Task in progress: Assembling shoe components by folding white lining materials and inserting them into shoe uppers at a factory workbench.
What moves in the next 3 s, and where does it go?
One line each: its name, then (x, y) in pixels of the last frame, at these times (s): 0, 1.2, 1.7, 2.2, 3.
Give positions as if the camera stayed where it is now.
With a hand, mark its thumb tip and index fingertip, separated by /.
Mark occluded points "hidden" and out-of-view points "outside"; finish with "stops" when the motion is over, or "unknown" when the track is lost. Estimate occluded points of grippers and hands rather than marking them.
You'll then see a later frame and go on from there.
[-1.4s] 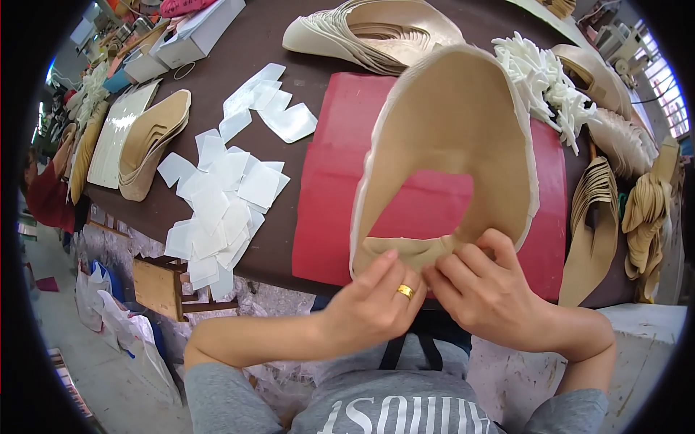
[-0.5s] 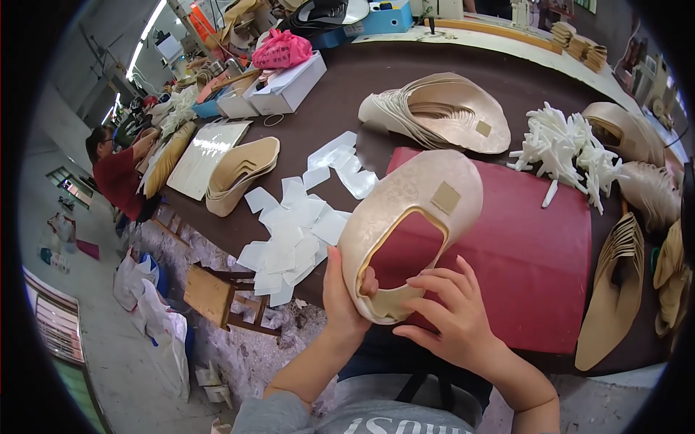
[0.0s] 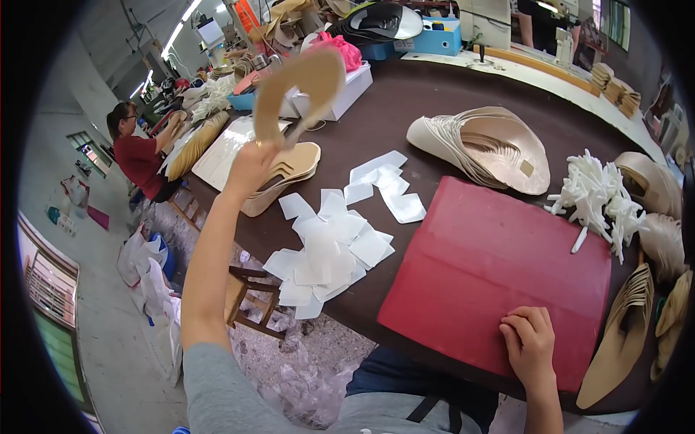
beige satin shoe upper with tan lining: (299, 92) (281, 161) stops
beige satin shoe upper: (494, 144) (501, 137) (538, 151) (485, 268) (485, 268)
white heel reinforcement sheet: (389, 181) (389, 181) (389, 181) (397, 170) (376, 181)
left hand: (269, 158)/(267, 154) (469, 181)/(487, 165) (408, 155)/(418, 139) (383, 176)/(385, 168) (395, 179)/(395, 173)
right hand: (506, 329)/(507, 323) (518, 174)/(517, 170) (570, 111)/(565, 109) (409, 169)/(403, 158) (415, 200)/(407, 197)

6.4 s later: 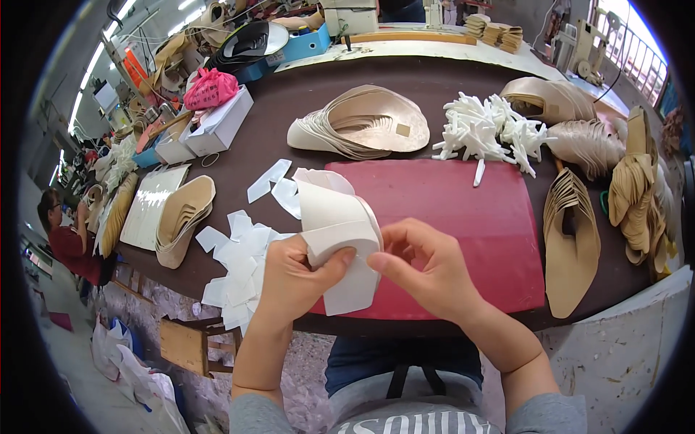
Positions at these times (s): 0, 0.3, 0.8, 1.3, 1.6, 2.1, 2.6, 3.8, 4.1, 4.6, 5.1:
beige satin shoe upper: (335, 206) (315, 216) (350, 233) (388, 243) (397, 229) (335, 297) (347, 309) (355, 334) (352, 330) (358, 309) (305, 255)
white heel reinforcement sheet: (350, 266) (341, 279) (351, 259) (360, 292) (378, 265) hidden hidden hidden hidden hidden hidden
left hand: (345, 256)/(346, 239) (344, 252)/(351, 217) (318, 265)/(313, 237) (346, 271)/(353, 257) (300, 293)/(331, 281) (377, 269)/(394, 246) (385, 277)/(385, 249) (355, 260)/(370, 261) (351, 257)/(366, 257) (389, 273)/(379, 244) (286, 215)/(261, 206)
right hand: (379, 248)/(376, 245) (368, 272)/(366, 266) (390, 226)/(388, 216) (397, 262)/(391, 274) (410, 233)/(401, 240) (427, 253)/(417, 244) (428, 262)/(420, 248) (414, 267)/(412, 271) (411, 264)/(408, 267) (414, 262)/(411, 261) (468, 185)/(461, 177)

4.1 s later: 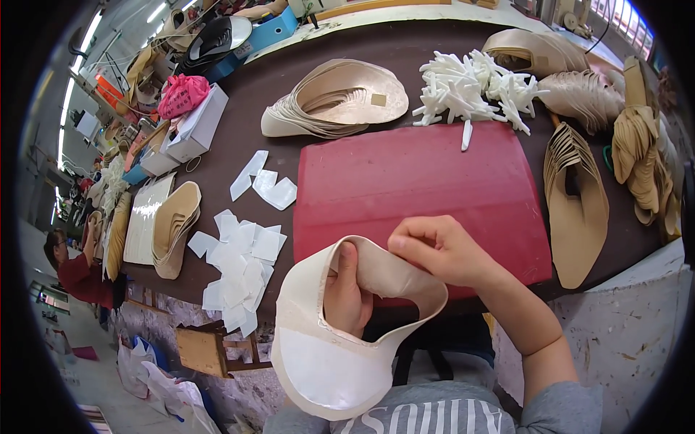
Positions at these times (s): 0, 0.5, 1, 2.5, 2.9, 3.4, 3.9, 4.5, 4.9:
beige satin shoe upper: (345, 323) (349, 301) (288, 251) (379, 219) (379, 219) (406, 213) (404, 213) (400, 215) (392, 226)
white heel reinforcement sheet: hidden hidden hidden (343, 266) (343, 266) (395, 280) (396, 278) (401, 276) (396, 273)
white foam strip: (466, 135) (466, 135) (462, 130) (404, 168) (464, 188) (397, 251) (396, 246) (402, 233) (394, 243)
white foam strip: hidden hidden hidden (471, 130) (486, 129) stops
left hand: (335, 248)/(354, 244) (377, 260)/(365, 230) (261, 214)/(238, 209) (394, 157)/(391, 146) (357, 239)/(368, 216) (372, 259)/(401, 228) (373, 259)/(404, 226) (385, 260)/(395, 233) (374, 274)/(382, 247)
right hand: (398, 249)/(395, 252) (401, 246)/(399, 245) (454, 153)/(446, 146) (465, 133)/(464, 123) (469, 197)/(464, 164) (418, 249)/(422, 225) (416, 241)/(422, 221) (425, 232)/(436, 213) (423, 246)/(428, 235)

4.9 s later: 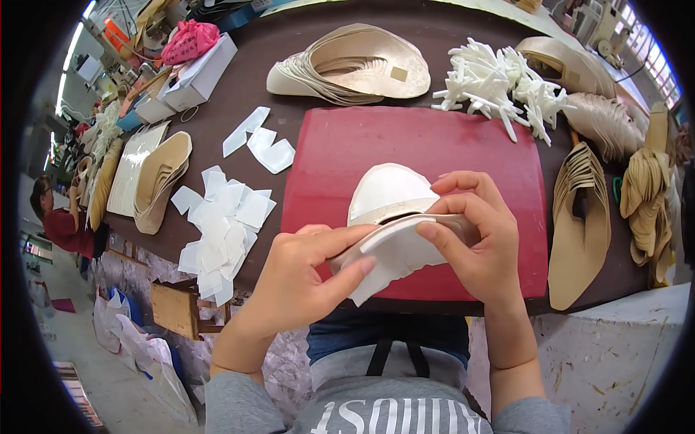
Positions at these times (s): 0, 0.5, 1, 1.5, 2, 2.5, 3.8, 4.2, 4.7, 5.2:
beige satin shoe upper: (396, 208) (385, 201) (403, 197) (387, 199) (392, 288) (419, 203) (419, 217) (420, 219) (415, 213) (421, 213)
white heel reinforcement sheet: (393, 263) (374, 270) (385, 272) (389, 240) (269, 242) hidden hidden hidden hidden hidden
white foam strip: (395, 228) (381, 226) (404, 202) (393, 204) (285, 238) hidden hidden hidden hidden hidden
tan shoe lining: (579, 233) (579, 233) (579, 233) (579, 233) (579, 233) (579, 233) (415, 235) (417, 236) (414, 231) (426, 228)
left hand: (368, 260)/(381, 230) (362, 252)/(373, 221) (371, 259)/(384, 220) (361, 234)/(372, 204) (317, 279)/(363, 236) (423, 274)/(451, 248) (372, 234)/(361, 208) (373, 235)/(361, 218) (401, 273)/(410, 250) (438, 291)/(450, 249)
right hand: (427, 237)/(435, 225) (403, 239)/(401, 236) (394, 232)/(387, 225) (417, 221)/(416, 196) (455, 243)/(449, 207) (546, 288)/(562, 266) (463, 250)/(465, 234) (463, 250)/(465, 239) (464, 252)/(464, 235) (488, 209)/(482, 194)

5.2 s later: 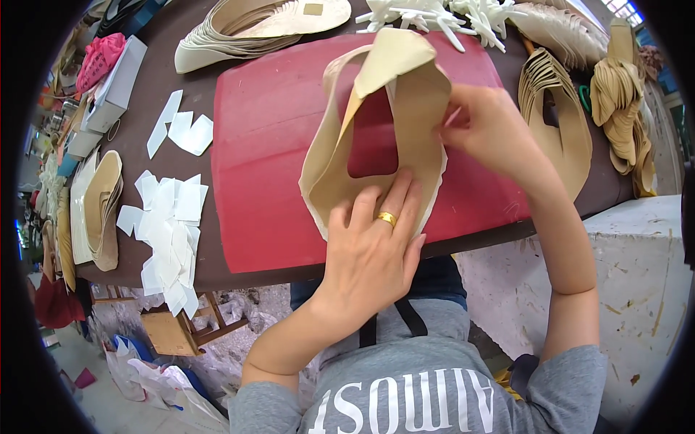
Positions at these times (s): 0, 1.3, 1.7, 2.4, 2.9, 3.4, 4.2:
beige satin shoe upper: (369, 157) (354, 135) (354, 160) (409, 121) (420, 121) (446, 84) (470, 121)
tan shoe lining: (380, 174) (360, 136) (345, 182) (438, 91) (447, 82) (464, 101) hidden
left hand: (413, 242)/(415, 191) (421, 191)/(422, 160) (433, 161)/(430, 133) (461, 146)/(448, 115) (461, 131)/(458, 101) (433, 120)/(431, 112) (490, 117)/(514, 100)
right hand: (449, 136)/(437, 121) (468, 94)/(455, 78) (467, 125)/(456, 106) (484, 96)/(483, 86) (466, 92)/(464, 70) (485, 91)/(494, 83) (471, 99)/(475, 78)

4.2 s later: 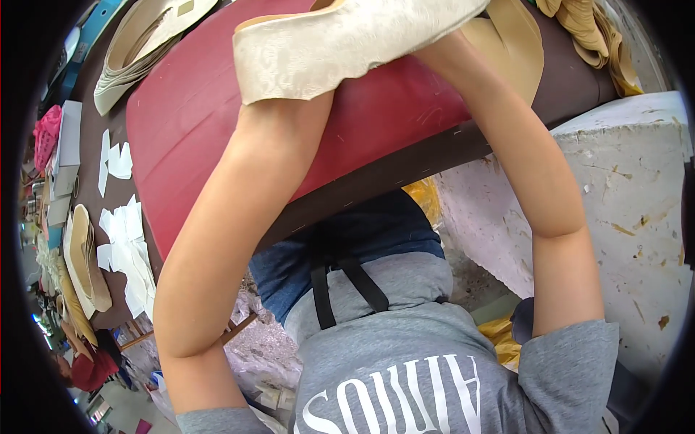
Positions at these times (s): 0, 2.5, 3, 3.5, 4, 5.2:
beige satin shoe upper: (347, 43) (207, 153) (210, 163) (203, 144) (169, 141) (205, 198)
tan shoe lining: hidden (235, 123) (237, 164) (223, 136) (166, 134) (206, 183)
left hand: (342, 25)/outside (185, 246)/(179, 215) (207, 247)/(209, 224) (161, 232)/(161, 221) (205, 255)/(201, 236) (230, 304)/(209, 297)
right hand: (352, 23)/(356, 2) (225, 237)/(206, 187) (291, 194)/(278, 137) (257, 237)/(225, 193) (254, 206)/(227, 194) (287, 85)/(268, 75)

